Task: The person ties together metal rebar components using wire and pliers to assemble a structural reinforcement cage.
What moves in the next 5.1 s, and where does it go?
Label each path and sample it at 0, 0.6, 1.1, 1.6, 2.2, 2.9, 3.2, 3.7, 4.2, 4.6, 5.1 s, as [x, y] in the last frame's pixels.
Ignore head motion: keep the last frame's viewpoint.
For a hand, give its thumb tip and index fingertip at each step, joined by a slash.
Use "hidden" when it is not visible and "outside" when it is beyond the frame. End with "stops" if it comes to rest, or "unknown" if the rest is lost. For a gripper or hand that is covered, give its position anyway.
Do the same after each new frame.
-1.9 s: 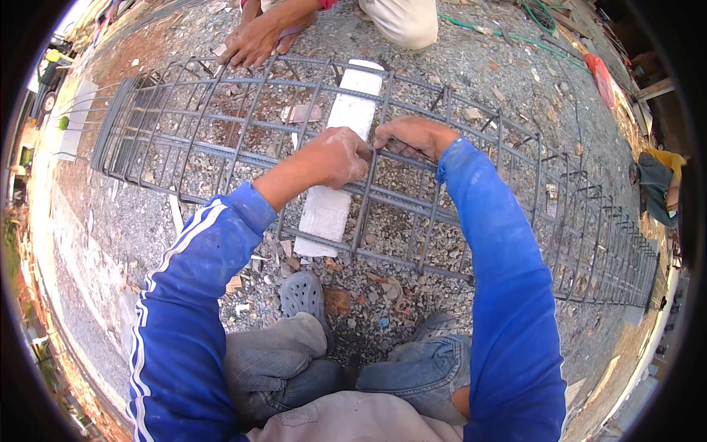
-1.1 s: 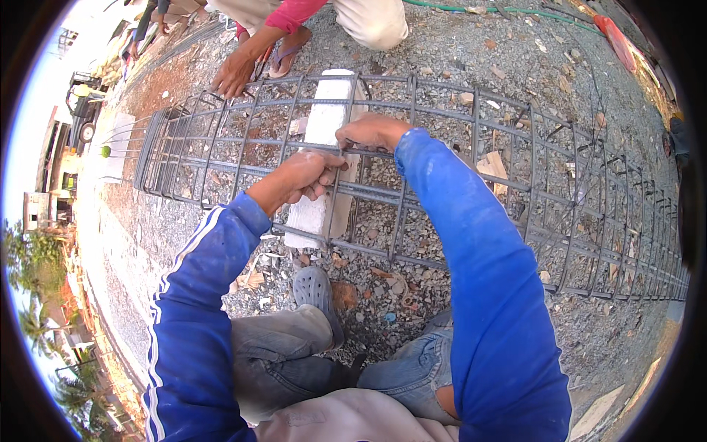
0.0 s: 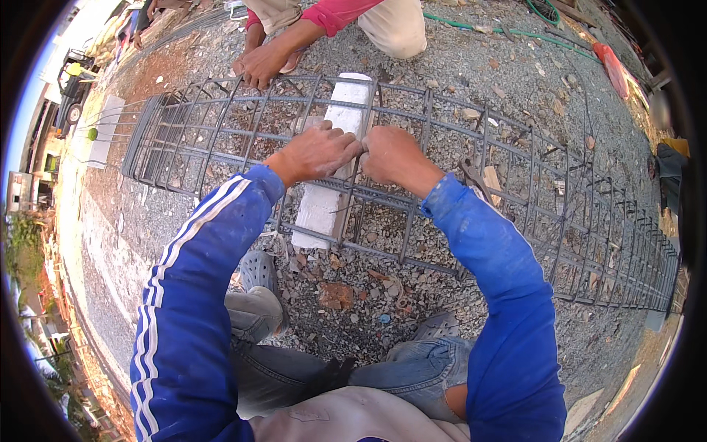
pliers with black and orange handles: [477, 186] [477, 186] [477, 186] [477, 186] [477, 186] [477, 186] [477, 186] [477, 186] [477, 186] [477, 186] [498, 214]
thin dark tie wire: [363, 147] [375, 152] [370, 144] [371, 149] [372, 155] [373, 161] [379, 165] [375, 164] [393, 158] [375, 170] [375, 155]
left hand: [341, 158]/[355, 148] [365, 169]/[371, 160] [356, 162]/[359, 157] [354, 164]/[356, 161] [359, 163]/[356, 159] [366, 158]/[371, 150] [371, 160]/[378, 139] [370, 161]/[380, 142] [371, 164]/[372, 143] [371, 163]/[371, 143] [369, 155]/[352, 163]
right hand: [372, 161]/[371, 155] [395, 161]/[386, 156] [394, 149]/[384, 142] [381, 155]/[384, 148] [387, 151]/[393, 149] [375, 174]/[382, 177] [379, 177]/[378, 183] [368, 175]/[375, 174] [403, 154]/[426, 160] [363, 181]/[381, 186] [496, 240]/[512, 214]

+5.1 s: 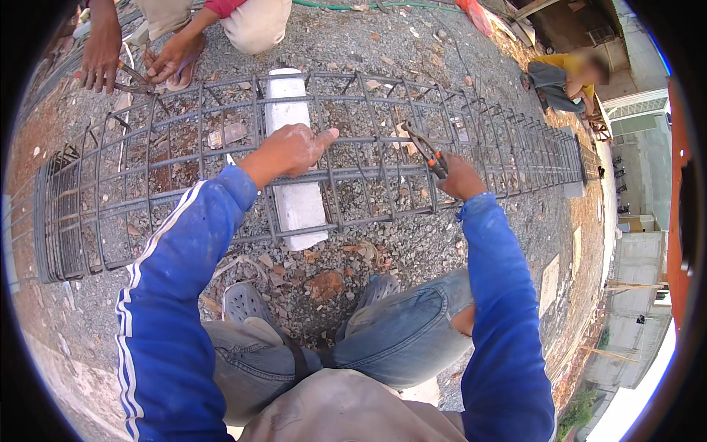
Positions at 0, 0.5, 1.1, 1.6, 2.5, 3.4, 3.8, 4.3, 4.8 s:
pliers with black and orange handles: [432, 158] [437, 132] [352, 130] [349, 112] [366, 159] [347, 115] [372, 137] [376, 130] [393, 147]
left hand: [335, 141]/[309, 154] [342, 148]/[363, 147] [341, 120]/[368, 102] [361, 111]/[380, 98] [350, 143]/[383, 130] [342, 112]/[361, 107] [356, 120]/[380, 130] [353, 120]/[373, 119] [390, 140]/[409, 148]
right hand: [439, 178]/[443, 154] [436, 151]/[439, 149] [387, 125]/[363, 108] [386, 124]/[359, 105] [393, 169]/[408, 178] [402, 94]/[375, 77] [423, 158]/[433, 154] [436, 133]/[419, 116] [435, 156]/[431, 143]

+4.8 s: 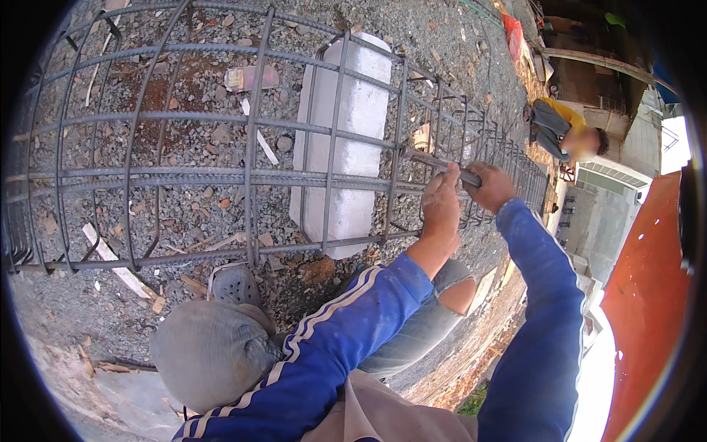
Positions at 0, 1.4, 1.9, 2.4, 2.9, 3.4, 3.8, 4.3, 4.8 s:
pliers with black and orange handles: [446, 168] [448, 161] [487, 165] [448, 168] [411, 182] stops
thin dark tie wire: hidden hidden hidden [487, 124] [514, 143] [522, 168] [545, 118] [475, 140] [282, 218]
left hand: [453, 166]/[458, 174] [449, 130]/[459, 147] [481, 145]/[485, 165] [491, 142]/[481, 129] [550, 122]/[521, 117] [555, 165]/[512, 146] [601, 75]/[570, 92] [542, 62]/[545, 103] [287, 78]/[427, 153]
right hand: [469, 183]/[469, 170] [489, 189]/[495, 177] [477, 206]/[473, 202] [436, 200]/[432, 195] [457, 170]/[463, 142] [459, 189]/[474, 194] [493, 193]/[496, 188] [438, 175]/[442, 166] [414, 180]/[400, 132]

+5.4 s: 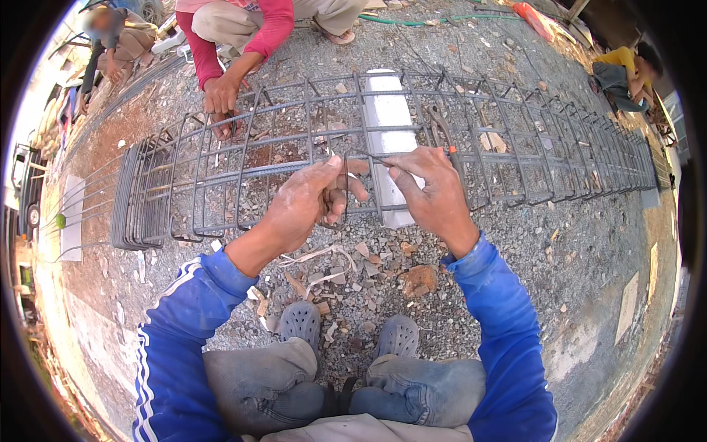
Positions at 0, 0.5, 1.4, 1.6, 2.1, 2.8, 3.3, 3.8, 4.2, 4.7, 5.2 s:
thin dark tie wire: [359, 158] [416, 199] [514, 198] [505, 211] [394, 197] [386, 214] [391, 221] [388, 218] [387, 220] [378, 212] [379, 210]
left hand: [332, 159]/[359, 173] [425, 275]/[429, 250] [384, 220]/[369, 207] [386, 224]/[370, 207] [381, 222]/[369, 205] [392, 237]/[387, 240] [398, 230]/[398, 233] [390, 240]/[389, 243] [386, 239]/[386, 250] [368, 216]/[360, 216] [370, 202]/[364, 190]
right hand: [397, 172]/[391, 160] [422, 208]/[417, 190] [544, 163]/[535, 146] [533, 174]/[523, 154] [418, 193]/[412, 189] [404, 191]/[404, 185] [402, 195]/[406, 191] [398, 204]/[403, 207] [391, 219]/[392, 212] [386, 222]/[389, 213] [384, 222]/[389, 214]

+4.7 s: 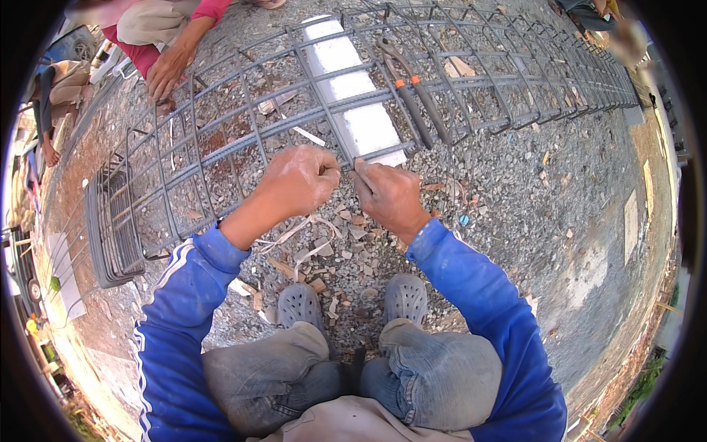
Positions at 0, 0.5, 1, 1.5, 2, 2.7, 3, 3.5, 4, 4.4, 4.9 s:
pliers with black and orange handles: [407, 82] [407, 82] [407, 82] [407, 82] [407, 82] [407, 82] [407, 82] [416, 78] [419, 80] [417, 79] [430, 71]
thin dark tie wire: [347, 167] [348, 165] [357, 166] [357, 173] [347, 189] [368, 179] [340, 168] hidden hidden hidden hidden
left hand: [335, 174]/[328, 177] [336, 158]/[326, 146] [361, 147]/[351, 169] [357, 167]/[350, 175] [362, 173]/[342, 167] [369, 161]/[342, 172] [340, 167]/[327, 166] [364, 175]/[353, 157] [368, 175]/[355, 157] [365, 176]/[353, 156] [361, 178]/[350, 151]
right hand: [359, 177]/[360, 165] [356, 177]/[359, 167] [363, 182]/[362, 163] [362, 191]/[365, 179] [346, 205]/[350, 205] [372, 196]/[375, 199] [395, 109]/[409, 82] [422, 100]/[432, 67] [436, 121]/[444, 84] [430, 109]/[445, 83] [440, 105]/[444, 110]

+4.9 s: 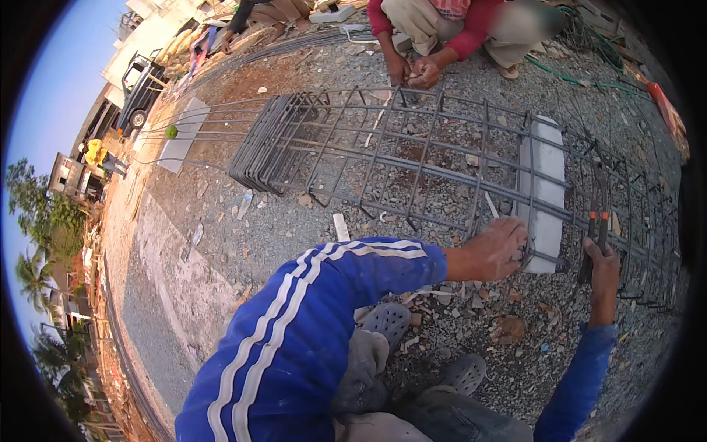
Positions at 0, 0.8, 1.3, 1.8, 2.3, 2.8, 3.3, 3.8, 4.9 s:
pliers with black and orange handles: [599, 215] [526, 323] [516, 308] [516, 308] [517, 307] [516, 310] [512, 312] [508, 307] [511, 313]
thin dark tie wire: hidden [516, 264] [506, 276] [507, 280] [507, 279] [508, 281] hidden hidden hidden
left hand: [517, 265]/[523, 241] [499, 288]/[511, 271] [478, 323]/[480, 319] [478, 325]/[480, 319] [475, 327]/[477, 320] [479, 330]/[486, 323] [485, 280]/[482, 285] [519, 282]/[513, 300] [533, 291]/[530, 299]
right hand: [592, 245]/[591, 250] [514, 363]/[517, 330] [515, 345]/[506, 321] [511, 336]/[503, 324] [513, 334]/[503, 328] [499, 335]/[503, 328] [488, 340]/[481, 344] [481, 342]/[497, 328] [489, 356]/[496, 342]

